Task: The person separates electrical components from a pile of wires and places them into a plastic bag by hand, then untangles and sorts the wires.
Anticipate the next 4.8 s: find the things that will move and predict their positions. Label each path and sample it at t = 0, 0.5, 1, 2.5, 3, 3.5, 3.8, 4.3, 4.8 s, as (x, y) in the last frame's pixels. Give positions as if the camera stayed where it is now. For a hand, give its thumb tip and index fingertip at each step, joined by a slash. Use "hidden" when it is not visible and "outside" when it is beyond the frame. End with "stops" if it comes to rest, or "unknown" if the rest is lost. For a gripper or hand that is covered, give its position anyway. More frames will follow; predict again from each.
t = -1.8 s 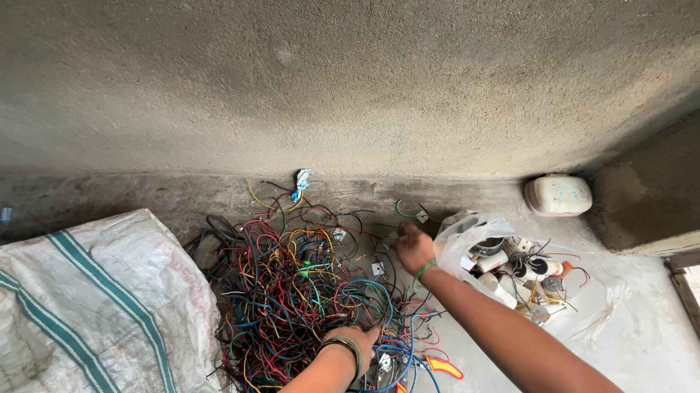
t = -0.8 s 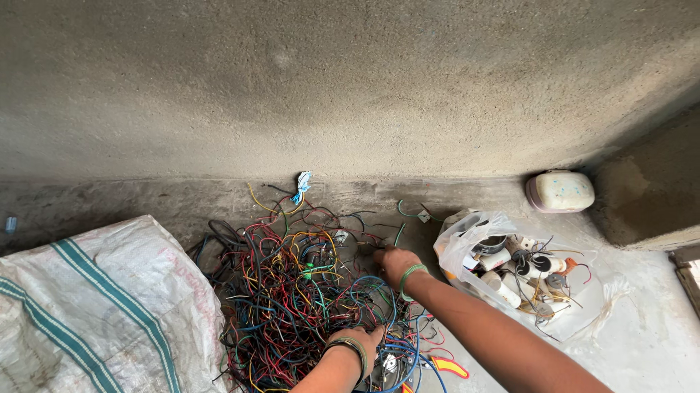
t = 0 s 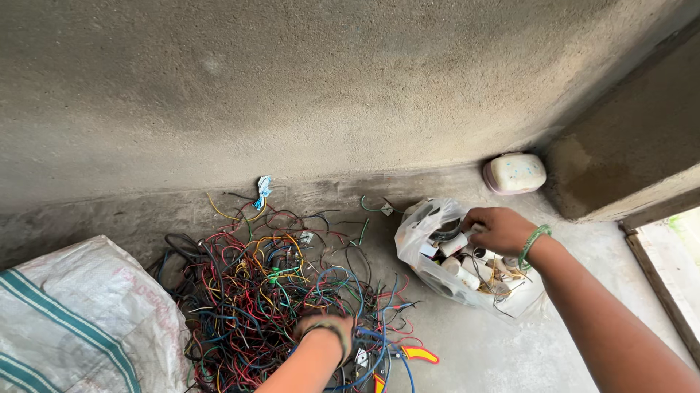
small white square switch: (387, 209) (387, 209) hidden hidden (332, 223) (314, 220) (298, 231) (245, 221) (232, 226)
green and black connector: hidden hidden hidden hidden (271, 254) (263, 251) (257, 249) (247, 245) (238, 251)
left hand: (338, 348)/(342, 325) (340, 326)/(316, 265) (332, 343)/(312, 291) (291, 279)/(279, 274) (287, 258)/(281, 258) (278, 224)/(280, 233) (302, 234)/(299, 240) (246, 220)/(249, 224) (233, 225)/(238, 228)
right hand: (472, 241)/(465, 233) (406, 201)/(401, 194) (392, 212)/(383, 204) (332, 222)/(329, 208) (333, 235)/(322, 215) (317, 231)/(320, 233) (303, 245)/(308, 238) (314, 245)/(304, 239) (322, 238)/(312, 230)

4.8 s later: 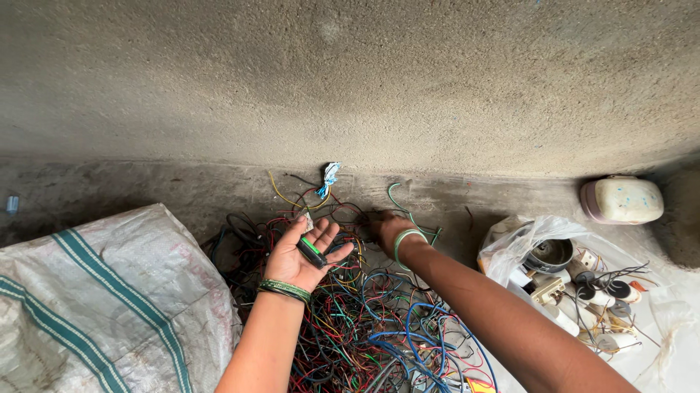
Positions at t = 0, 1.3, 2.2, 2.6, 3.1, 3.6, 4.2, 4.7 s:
tangled pile of colored wires: (326, 311) (326, 311) (326, 311) (326, 311) (326, 311) (322, 302) (327, 304) (317, 292)
green and black connector: (312, 252) (432, 256) (578, 267) (585, 280) stops
clear plastic bag of components: (563, 284) (563, 284) (585, 296) (582, 295) (586, 306) stops
left hand: (302, 218)/(307, 222) (418, 198)/(425, 207) (544, 241)/(532, 236) (510, 273)/(487, 234) (471, 369)/(463, 322) (368, 312)/(374, 292) (385, 289)/(416, 263) (371, 366)/(373, 358)
right hand: (383, 241)/(371, 229) (419, 221)/(404, 231) (563, 258)/(560, 244) (575, 287)/(570, 279) (477, 343)/(473, 336) (447, 326)/(441, 311) (413, 327)/(403, 320) (426, 331)/(418, 322)

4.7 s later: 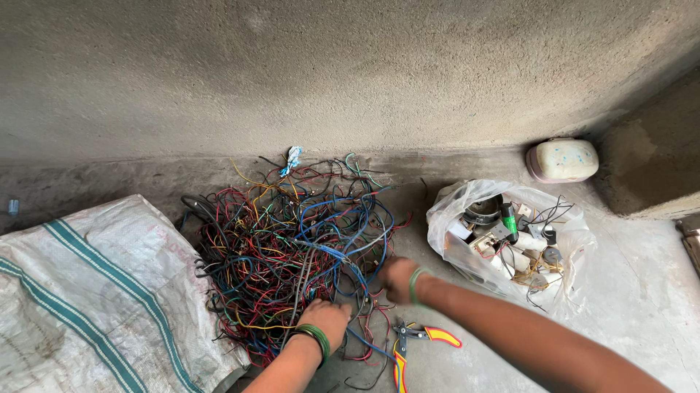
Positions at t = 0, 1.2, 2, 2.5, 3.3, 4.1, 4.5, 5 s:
small white square switch: hidden hidden (397, 281) hidden hidden hidden hidden (402, 248)
blue cable: (328, 251) (328, 251) (328, 251) (336, 241) (321, 231) (310, 227) stops
left hand: (341, 323)/(344, 317) (338, 310)/(343, 307) (345, 313)/(350, 307) (365, 262)/(372, 249) (342, 255)/(344, 251) (340, 246)/(338, 247) stops
right hand: (393, 291)/(386, 284) (365, 303)/(367, 294) (395, 272)/(387, 272) (381, 259)/(382, 253) (375, 265)/(377, 261) (372, 260)/(374, 254) (379, 267)/(374, 260) (399, 237)/(392, 243)

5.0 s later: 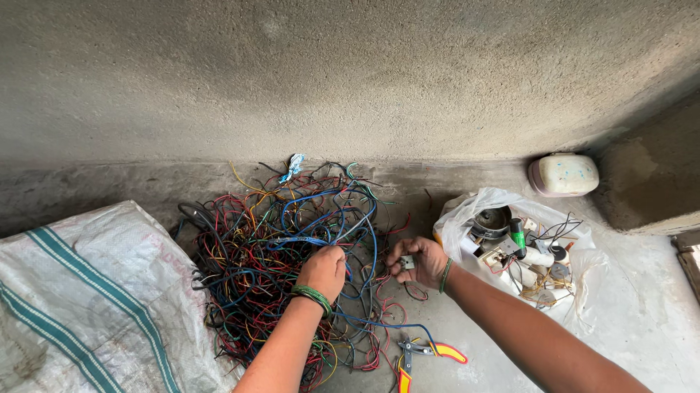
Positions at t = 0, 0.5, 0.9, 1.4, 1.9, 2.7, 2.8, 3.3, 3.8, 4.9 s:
small white square switch: (407, 262) (433, 261) (457, 260) (491, 259) (550, 237) hidden hidden hidden hidden hidden
blue cable: (313, 240) (315, 241) (315, 242) (332, 243) stops
left hand: (340, 259)/(340, 259) (340, 261)/(340, 261) (341, 263)/(344, 258) (450, 231)/(465, 242) (495, 191)/(490, 203) (367, 237)/(362, 235) (374, 245)/(360, 243) (345, 251)/(334, 246) (347, 251)/(335, 248) (351, 250)/(339, 245)
right hand: (403, 250)/(395, 256) (373, 275)/(371, 269) (394, 267)/(396, 264) (493, 233)/(477, 237) (611, 199)/(549, 223) (390, 235)/(391, 231) (396, 237)/(396, 232) (390, 233)/(386, 227) (387, 231)/(378, 224) (381, 218)/(379, 214)

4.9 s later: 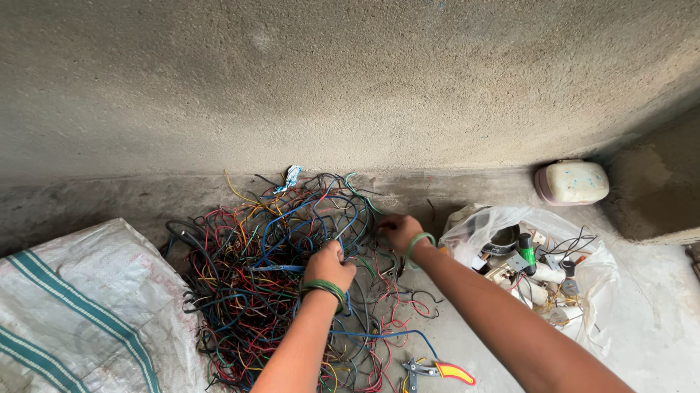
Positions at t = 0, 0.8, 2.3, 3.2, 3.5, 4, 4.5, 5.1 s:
left hand: (350, 265)/(338, 260) (394, 254)/(397, 232) (380, 276)/(380, 277) (379, 240)/(384, 237) (375, 243)/(379, 229) (453, 237)/(459, 240) (535, 220)/(534, 235) (360, 370)/(361, 350)
right hand: (382, 230)/(379, 225) (399, 249)/(398, 246) (403, 282)/(396, 272) (402, 254)/(403, 247) (404, 262)/(400, 255) (481, 244)/(456, 250) (587, 230)/(552, 234) (403, 317)/(392, 305)

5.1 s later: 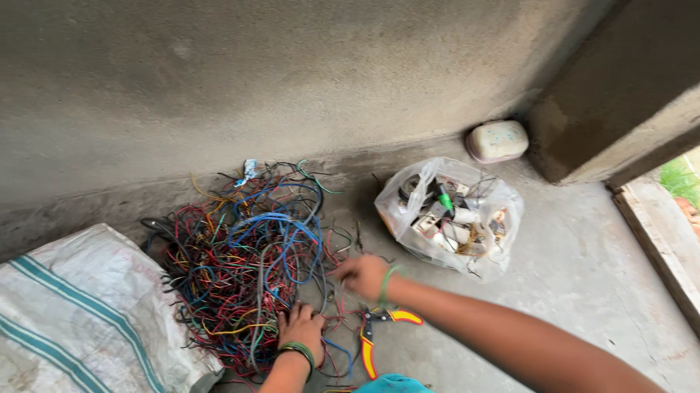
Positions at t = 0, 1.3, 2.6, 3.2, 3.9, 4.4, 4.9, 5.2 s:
tangled pile of colored wires: (247, 269) (247, 269) (248, 272) (217, 279) stops
red and yellow pliers: (377, 321) (377, 321) (390, 288) (366, 298) stops
blue cable: (276, 216) (276, 216) (263, 213) (239, 111) (91, 189) (41, 176) (199, 361) (199, 361)
thin dark wire: hidden hidden hidden hidden (285, 163) (292, 183) (298, 193) (293, 207)
left hand: (319, 335)/(321, 319) (352, 287)/(350, 282) (301, 301)/(306, 298) (299, 176)/(297, 171) (223, 128)/(234, 126) (211, 102)/(210, 103) (285, 200)/(290, 182) (266, 207)/(277, 217)
right hand: (352, 282)/(342, 274) (386, 249)/(393, 245) (409, 290)/(407, 282) (306, 199)/(300, 177) (305, 169)/(306, 175) (325, 192)/(315, 164) (321, 199)/(306, 191) (314, 200)/(308, 200)

